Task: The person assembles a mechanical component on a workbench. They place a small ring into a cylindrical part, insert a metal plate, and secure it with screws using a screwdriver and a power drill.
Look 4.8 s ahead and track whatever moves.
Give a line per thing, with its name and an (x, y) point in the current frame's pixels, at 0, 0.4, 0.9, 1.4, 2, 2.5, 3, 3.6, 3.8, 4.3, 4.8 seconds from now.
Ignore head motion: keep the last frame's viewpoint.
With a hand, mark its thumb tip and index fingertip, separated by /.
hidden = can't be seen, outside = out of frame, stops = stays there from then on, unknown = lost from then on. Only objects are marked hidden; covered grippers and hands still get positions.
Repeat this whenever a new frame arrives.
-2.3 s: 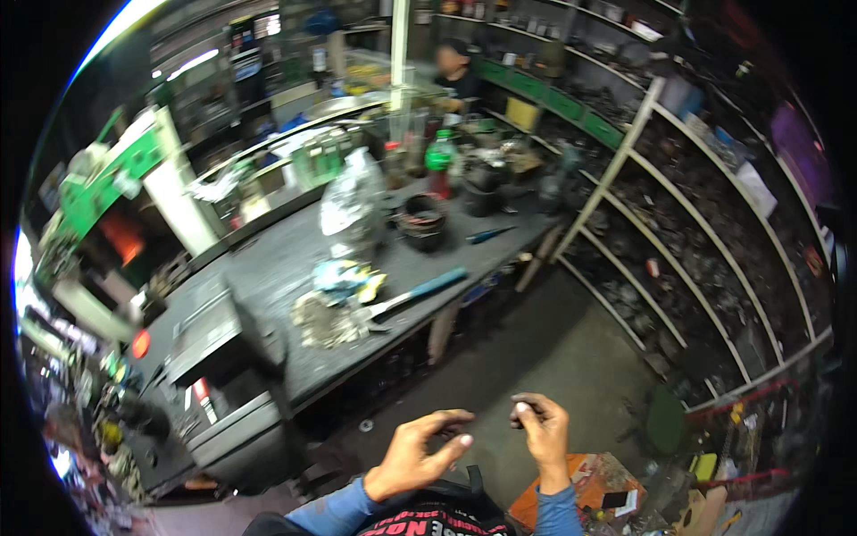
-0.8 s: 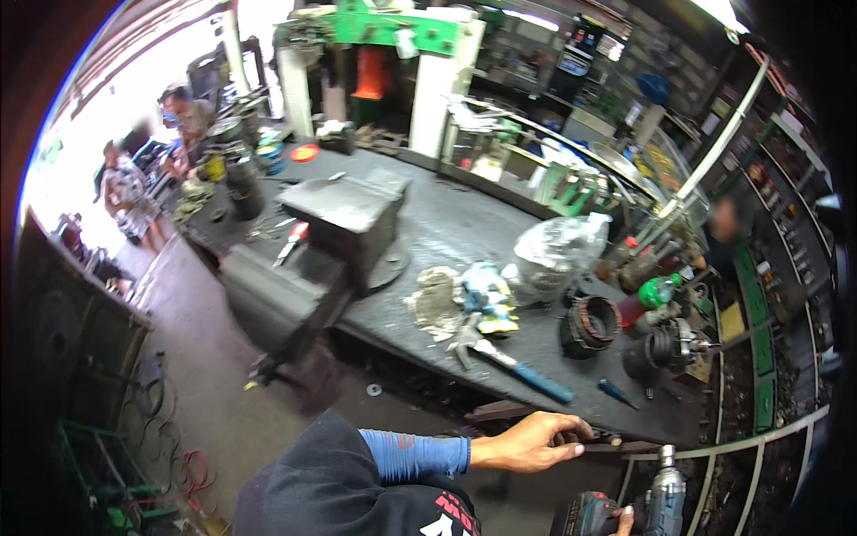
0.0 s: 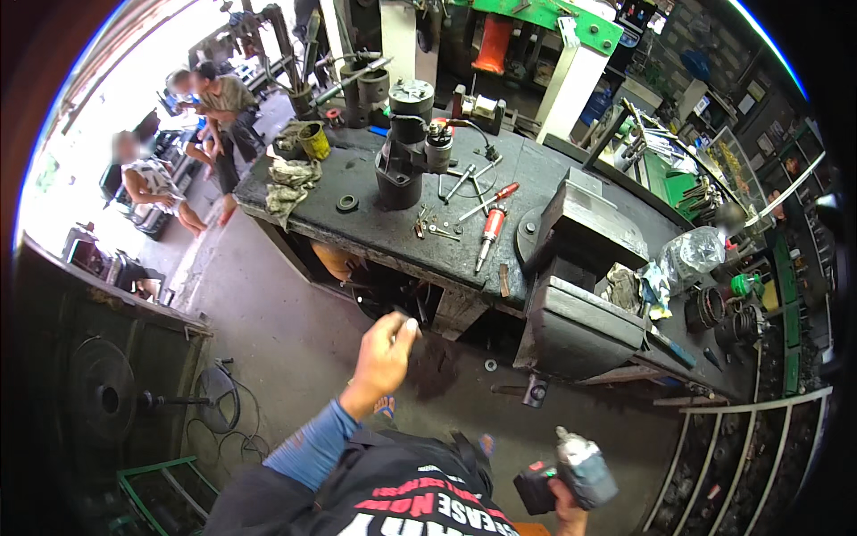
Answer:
cordless impact wrench: (573, 472) (496, 477) (463, 436) (451, 419) (461, 400) (469, 364) hidden hidden hidden hidden (502, 46)
short steel socket: (411, 326) (448, 259) (477, 207) (477, 207) (477, 207) (477, 207) hidden hidden hidden hidden hidden
screwdriver bit holder: (479, 261) (479, 261) (479, 261) (490, 254) (489, 254) (432, 269) hidden hidden hidden hidden (411, 51)
left hand: (420, 328)/(418, 336) (473, 243)/(476, 231) (490, 260)/(476, 246) (496, 255)/(490, 271) (497, 263)/(480, 283) (429, 289)/(431, 280) (407, 297)/(417, 296) (404, 202)/(410, 187) (401, 147)/(409, 131) (418, 90)/(433, 68) (394, 98)/(423, 52)
right hand: (552, 476)/(557, 465) (467, 484)/(473, 478) (439, 437)/(447, 434) (426, 420)/(433, 420) (436, 403)/(443, 403) (433, 365)/(446, 354) (388, 200)/(400, 186) (373, 156)/(386, 142) (377, 149)/(391, 136) (407, 129)/(419, 112) (501, 74)/(498, 52)

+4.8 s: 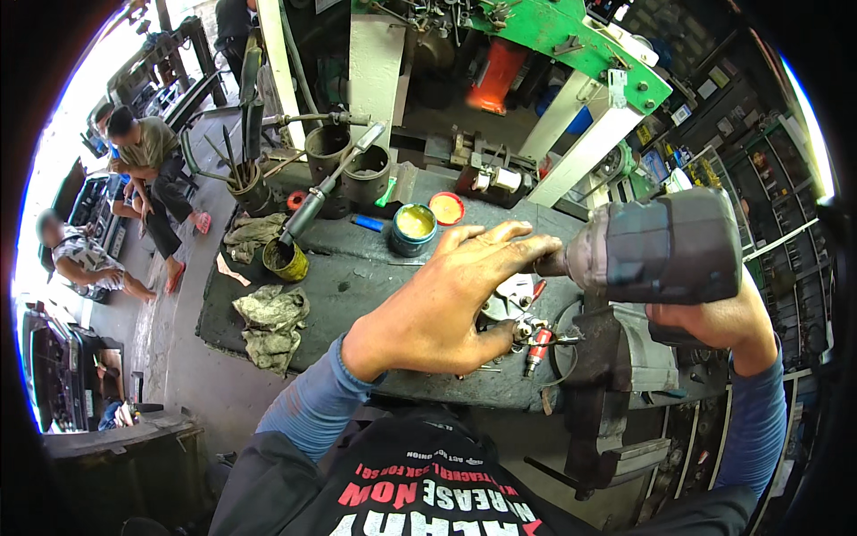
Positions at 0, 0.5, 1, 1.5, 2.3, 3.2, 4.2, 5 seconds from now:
cordless impact wrench: (656, 252) (619, 235) (624, 238) (628, 240) (651, 237) (648, 292) (666, 288) (564, 196)
screwdriver bit holder: (549, 261) (513, 257) (511, 261) (517, 264) (519, 255) (539, 298) (558, 295) (504, 158)
left hand: (500, 329)/(551, 242) (502, 346)/(517, 238) (520, 343)/(511, 254) (518, 340)/(513, 254) (503, 341)/(535, 242) (525, 322)/(547, 257) (529, 327)/(553, 286) (517, 316)/(522, 301)
right hand: (653, 318)/(649, 262) (628, 303)/(615, 251) (628, 310)/(619, 272) (638, 306)/(627, 282) (653, 311)/(645, 266) (652, 349)/(645, 312) (663, 347)/(658, 310) (540, 222)/(543, 192)

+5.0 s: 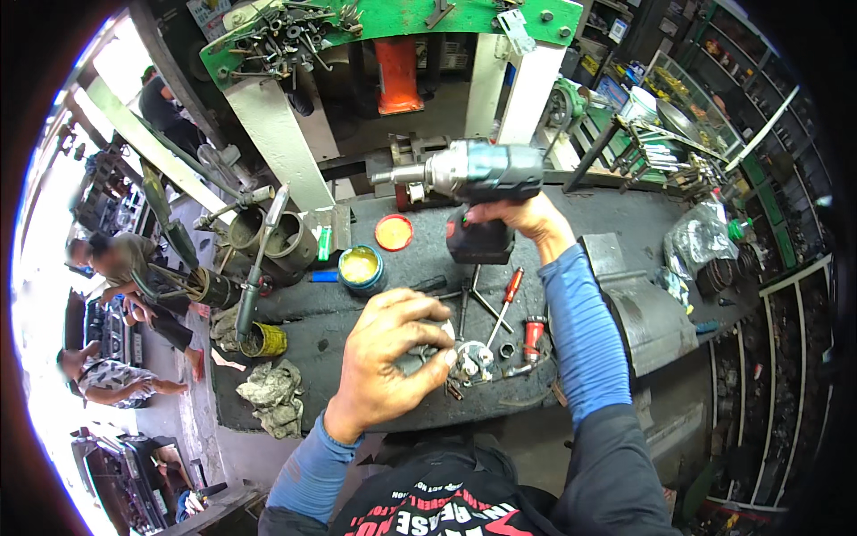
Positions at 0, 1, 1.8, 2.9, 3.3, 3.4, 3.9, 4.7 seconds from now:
cordless impact wrench: (485, 181) (445, 195) stops
three-way socket wrench: (475, 289) (477, 271) (523, 270) (352, 493) (437, 455) (402, 446) (323, 446) (314, 436)
screwdriver bit holder: (394, 176) (391, 210) (391, 210) (391, 210) hidden hidden hidden hidden
left hand: (446, 357)/(443, 343) (440, 366)/(434, 347) (454, 381)/(427, 294) (471, 354)/(464, 315) (500, 341)/(489, 315) (503, 339)/(490, 315) (503, 337)/(486, 328) (503, 335)/(488, 325)
right hand: (469, 221)/(462, 186) (480, 308)/(478, 285) (513, 262)/(521, 269) (499, 281)/(475, 219) (519, 339)/(500, 306) (518, 355)/(491, 329) (481, 348)/(486, 356) (475, 351)/(487, 361)

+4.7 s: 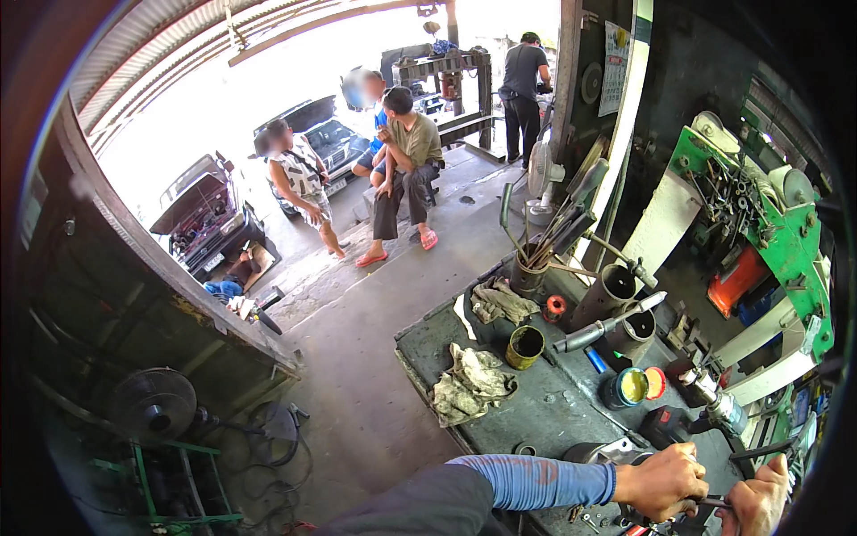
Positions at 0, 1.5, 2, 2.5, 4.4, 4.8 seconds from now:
three-way socket wrench: (757, 493) (747, 471) (766, 440) (747, 450) (758, 451) (759, 452)
left hand: (684, 513)/(685, 501) (674, 490)/(690, 455) (703, 470)/(711, 459) (701, 475)/(705, 469) (682, 471)/(693, 439) (689, 468)/(697, 450)
right hand: (730, 506)/(739, 511) (727, 479)/(726, 459) (732, 438)/(741, 462) (743, 429)/(737, 459) (741, 469)/(733, 446) (738, 471)/(731, 445)

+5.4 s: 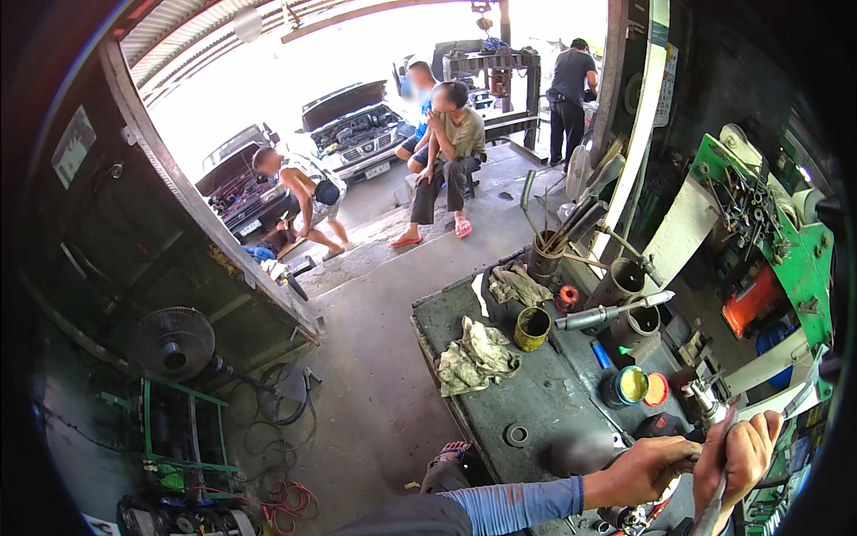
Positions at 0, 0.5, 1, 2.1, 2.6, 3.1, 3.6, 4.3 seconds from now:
three-way socket wrench: (739, 442) (741, 445) (744, 443) (751, 439) (747, 482) (736, 509) (727, 517) (727, 513)
left hand: (674, 468)/(696, 450) (688, 456)/(704, 438) (688, 457)/(696, 445) (692, 454)/(697, 442) (658, 473)/(695, 458) (654, 499)/(677, 495) (665, 513)/(665, 496) (668, 513)/(674, 495)
right hand: (730, 418)/(727, 456) (707, 447)/(727, 447) (724, 455)/(714, 448) (729, 461)/(731, 458) (727, 493)/(725, 467) (711, 525)/(714, 500) (696, 514)/(714, 514) (707, 502)/(719, 512)

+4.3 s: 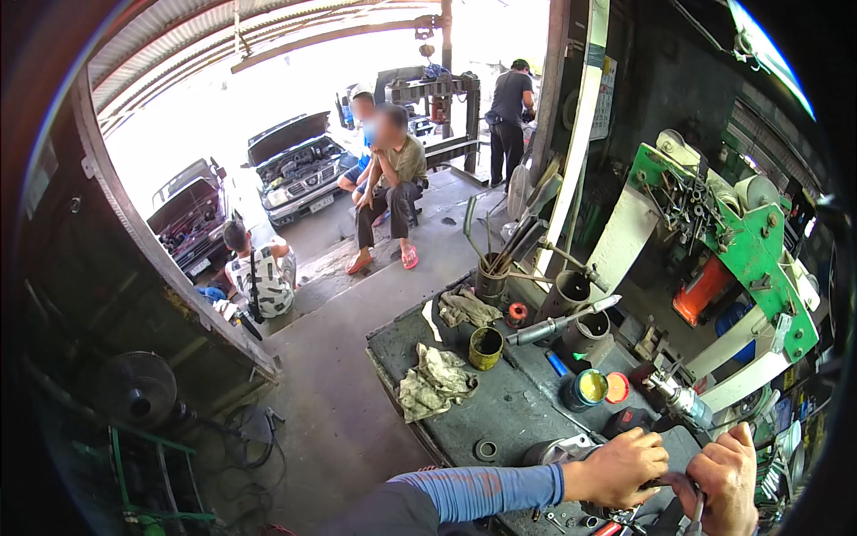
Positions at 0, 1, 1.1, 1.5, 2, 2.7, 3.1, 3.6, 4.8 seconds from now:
left hand: (649, 496)/(651, 478) (644, 488)/(646, 468) (644, 487)/(646, 468) (634, 493)/(657, 468) (644, 485)/(657, 465) (647, 482)/(653, 457) (629, 494)/(651, 476) (648, 488)/(652, 462) (648, 483)/(651, 457)
right hand: (683, 477)/(698, 483) (692, 450)/(695, 486) (694, 443)/(693, 483) (694, 492)/(703, 477) (680, 504)/(681, 470) (676, 467)/(687, 466) (697, 499)/(688, 485) (666, 491)/(692, 488) (690, 453)/(696, 484)

